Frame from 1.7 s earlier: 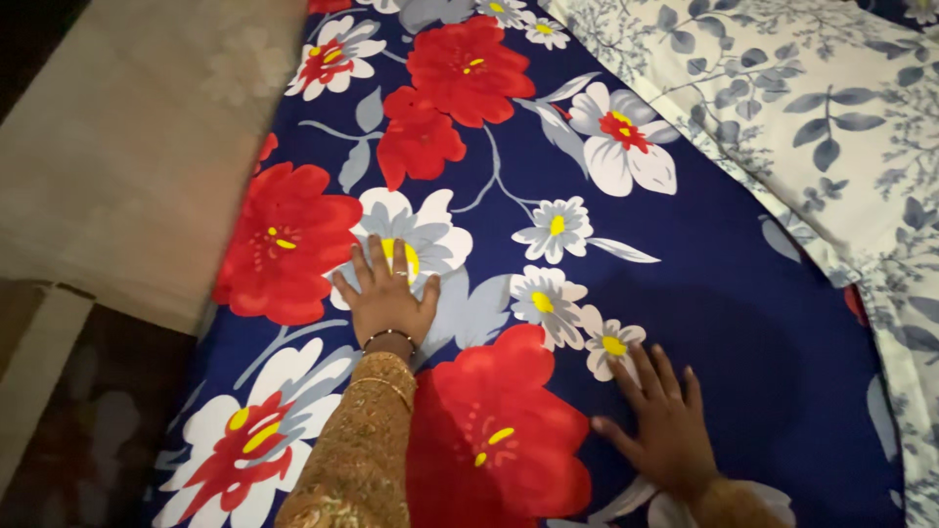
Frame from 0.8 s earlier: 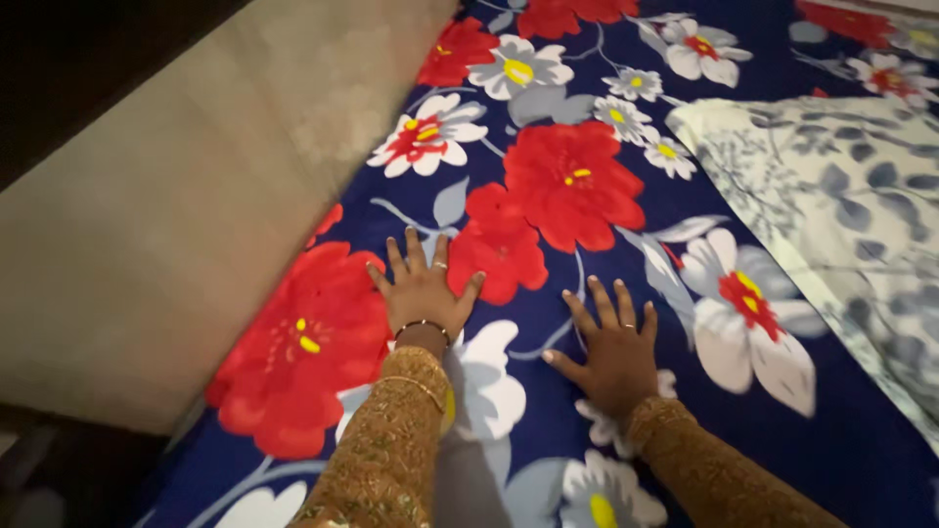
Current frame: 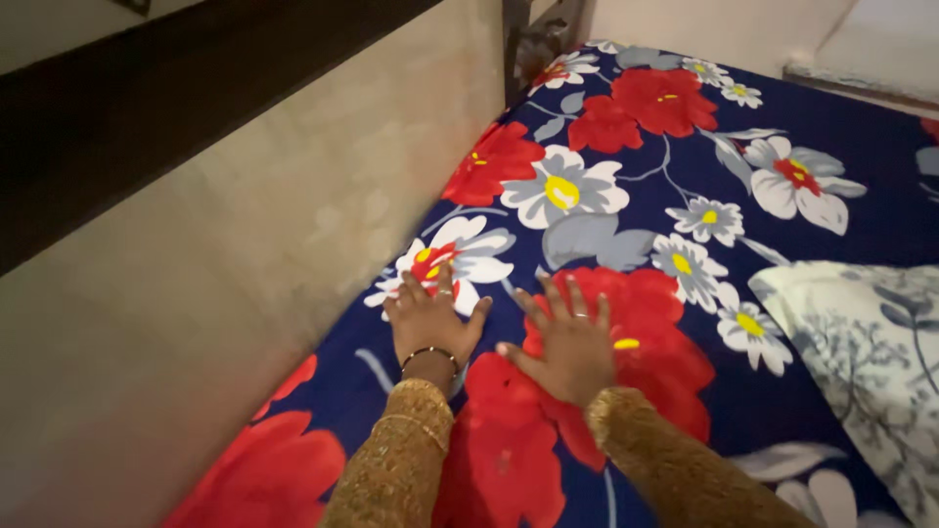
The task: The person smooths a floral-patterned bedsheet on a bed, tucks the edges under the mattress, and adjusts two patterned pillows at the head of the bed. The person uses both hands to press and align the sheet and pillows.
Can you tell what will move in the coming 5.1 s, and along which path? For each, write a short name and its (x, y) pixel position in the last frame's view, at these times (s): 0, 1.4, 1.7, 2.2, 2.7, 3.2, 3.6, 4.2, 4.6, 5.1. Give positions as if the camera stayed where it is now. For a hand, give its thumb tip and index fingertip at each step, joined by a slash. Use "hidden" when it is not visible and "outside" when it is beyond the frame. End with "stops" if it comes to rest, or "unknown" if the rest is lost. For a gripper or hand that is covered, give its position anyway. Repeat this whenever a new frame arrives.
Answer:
navy floral bedsheet: (587, 279) (535, 325) (537, 325) (557, 331) (548, 326) (522, 312) (513, 287) (497, 304) (522, 288) (581, 278)
left hand: (488, 305)/(438, 264) (407, 345)/(365, 310) (400, 345)/(362, 309) (412, 343)/(372, 310) (408, 347)/(383, 302) (397, 327)/(373, 297) (391, 337)/(356, 304) (404, 326)/(356, 297) (415, 309)/(387, 270) (445, 272)/(427, 238)
right hand: (499, 351)/(519, 287) (415, 340)/(416, 304) (412, 338)/(414, 303) (528, 416)/(584, 368) (461, 381)/(463, 327) (405, 321)/(392, 288) (373, 297)/(383, 289) (430, 259)/(430, 230) (433, 251)/(434, 227) (446, 254)/(440, 241)

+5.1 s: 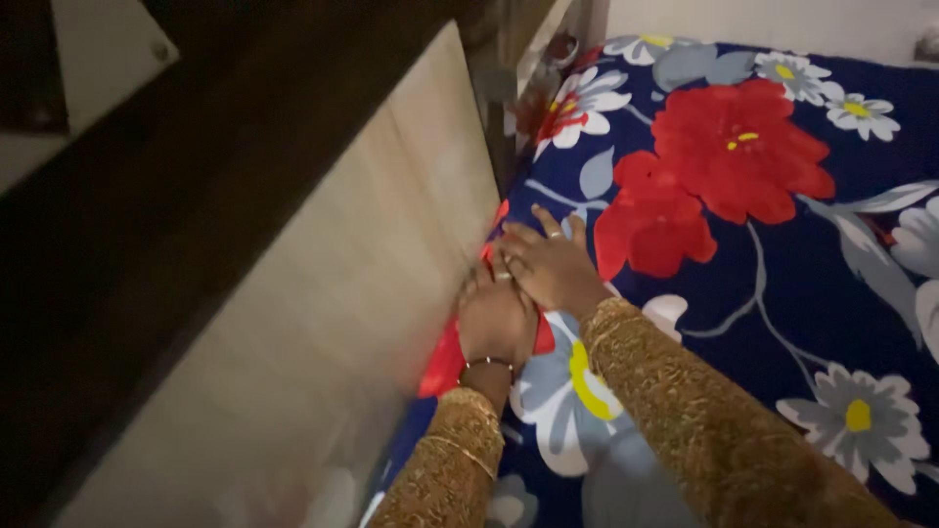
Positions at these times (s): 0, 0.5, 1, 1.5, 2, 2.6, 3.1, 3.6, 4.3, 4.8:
navy floral bedsheet: (690, 279) (721, 260) (715, 231) (718, 192) (725, 175) (718, 162) (707, 99) (719, 56) (732, 81) (742, 75)
left hand: (523, 289)/(494, 250) (524, 285)/(494, 250) (518, 286)/(491, 254) (529, 270)/(499, 242) (564, 218)/(531, 188) (554, 215)/(522, 196) (571, 111)/(555, 123) (581, 94)/(548, 97) (583, 126)/(535, 124) (591, 138)/(537, 134)
right hand: (516, 264)/(504, 246) (506, 260)/(507, 255) (505, 229)/(514, 196) (527, 201)/(528, 202) (538, 197)/(531, 194) (548, 175)/(544, 173) (560, 129)/(551, 119) (553, 99)/(560, 96) (556, 113)/(555, 97) (621, 130)/(620, 91)

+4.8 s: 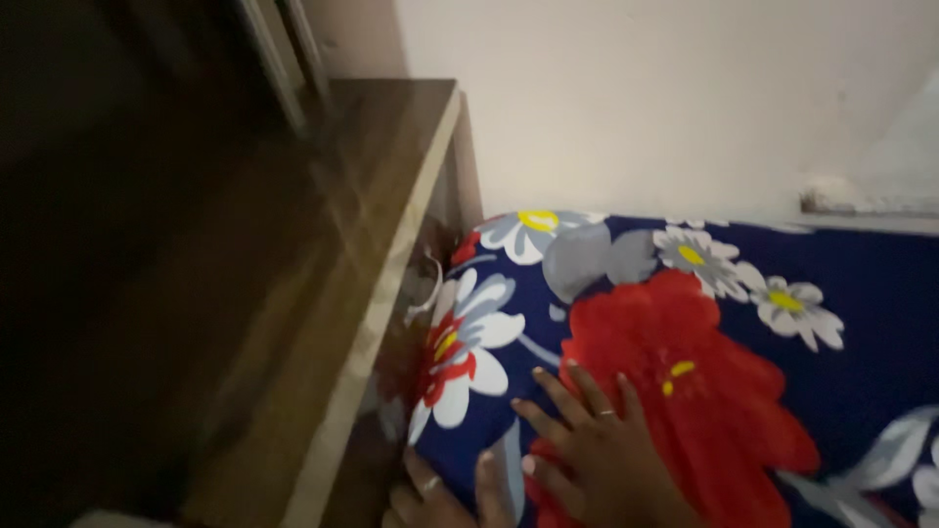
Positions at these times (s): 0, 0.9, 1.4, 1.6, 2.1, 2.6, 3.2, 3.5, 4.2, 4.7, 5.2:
navy floral bedsheet: (675, 374) (610, 281) (590, 287) (595, 294) (608, 307) (612, 312) (607, 296) (614, 291) (621, 282) (623, 295) (675, 297)
left hand: (487, 456)/(406, 449) (450, 325)/(437, 315) (475, 268)/(463, 252) (477, 270)/(459, 243) (520, 250)/(510, 221) (533, 239)/(515, 221) (516, 243)/(492, 220) (572, 254)/(555, 224) (541, 238)/(504, 210) (609, 322)/(574, 304) (661, 334)/(622, 295)
right hand: (527, 468)/(514, 403) (442, 302)/(441, 301) (466, 253)/(451, 233) (467, 250)/(464, 223) (535, 277)/(532, 245) (526, 251)/(532, 221) (547, 269)/(529, 233) (562, 233)/(562, 202) (568, 278)/(571, 224) (554, 266)/(571, 210) (623, 289)/(597, 267)

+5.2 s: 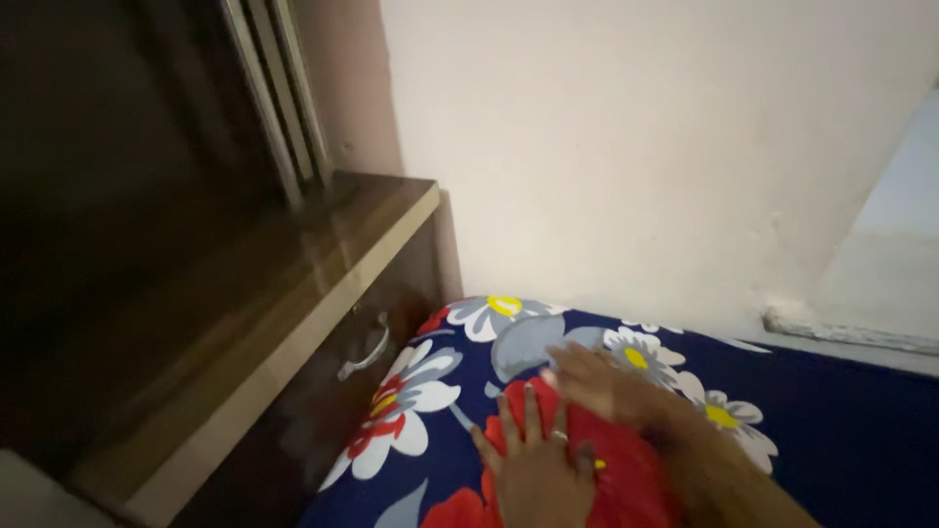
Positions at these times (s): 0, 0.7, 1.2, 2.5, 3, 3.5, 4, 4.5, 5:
navy floral bedsheet: (616, 418) (619, 422) (620, 437) (612, 434) (610, 426) (608, 423) (613, 414) (615, 421) (627, 428)
left hand: (590, 455)/(562, 406) (607, 482)/(590, 419) (568, 421)/(550, 377) (531, 396)/(510, 355) (520, 393)/(488, 356) (495, 400)/(458, 354) (495, 386)/(457, 358) (613, 421)/(586, 366) (566, 417)/(541, 371)
right hand: (565, 399)/(547, 372) (602, 415)/(607, 369) (577, 425)/(575, 387) (570, 433)/(568, 379) (590, 439)/(577, 405) (589, 411)/(572, 389) (590, 424)/(583, 391) (601, 402)/(596, 358) (582, 435)/(569, 401)

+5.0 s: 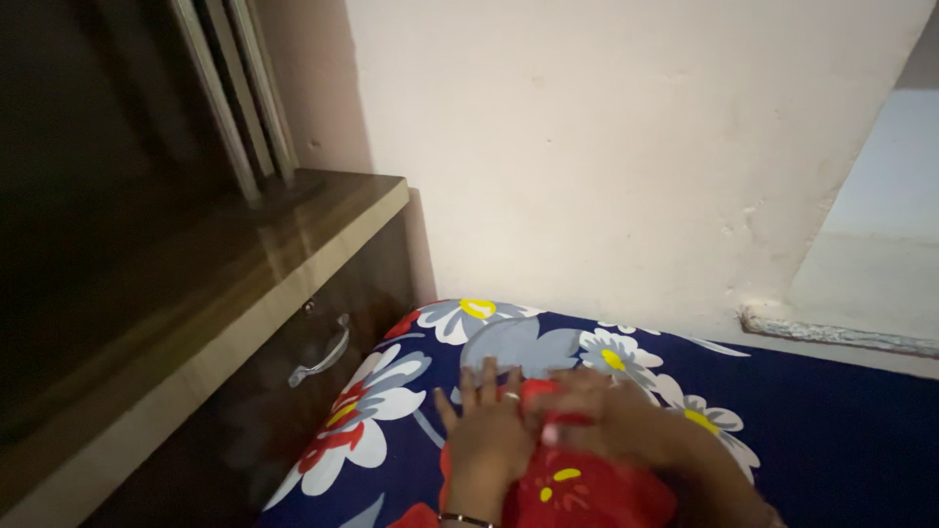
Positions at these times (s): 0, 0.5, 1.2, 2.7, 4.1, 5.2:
navy floral bedsheet: (602, 425) (609, 433) (592, 426) (523, 423) (521, 420) (509, 412)
left hand: (541, 418)/(516, 372) (584, 429)/(562, 380) (654, 491)/(617, 411) (419, 367)/(346, 362) (508, 416)/(502, 352) (480, 360)/(469, 330)
right hand: (557, 435)/(545, 401) (593, 398)/(598, 357) (612, 340)/(638, 332) (468, 386)/(475, 338) (506, 355)/(536, 306) (486, 375)/(481, 326)

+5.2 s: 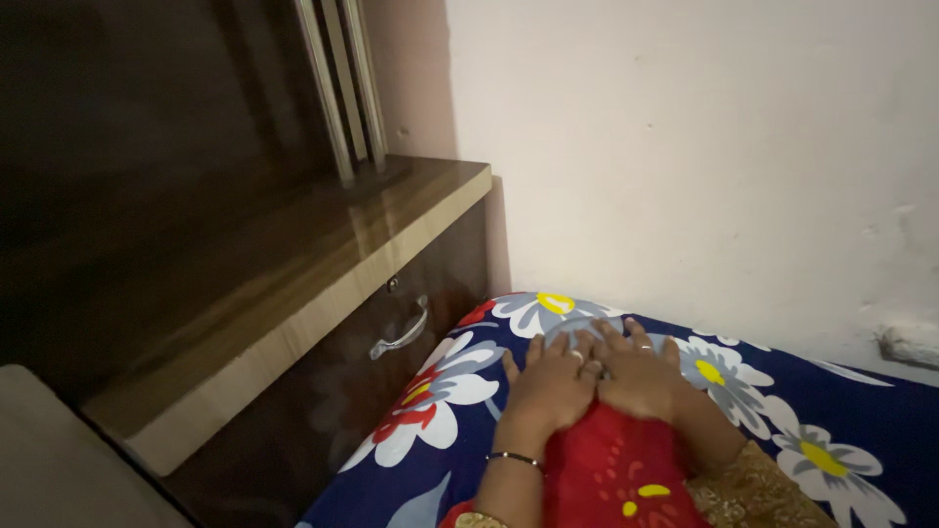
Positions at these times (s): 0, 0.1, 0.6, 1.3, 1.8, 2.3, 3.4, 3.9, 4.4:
navy floral bedsheet: (616, 425) (613, 429) (604, 442) (610, 449) (628, 462) outside outside outside outside
left hand: (591, 366)/(577, 334) (593, 366)/(579, 343) (578, 356)/(560, 330) (596, 384)/(567, 341) (570, 367)/(548, 341) outside/(619, 503) (677, 503)/(646, 443) (675, 492)/(643, 431) (687, 478)/(658, 414)
right hand: (591, 383)/(585, 332) (592, 375)/(590, 328) (589, 390)/(586, 339) (604, 405)/(614, 375) (588, 450)/(588, 378) (594, 402)/(604, 362) outside/(688, 469) (700, 483)/(731, 425) outside/(715, 480)

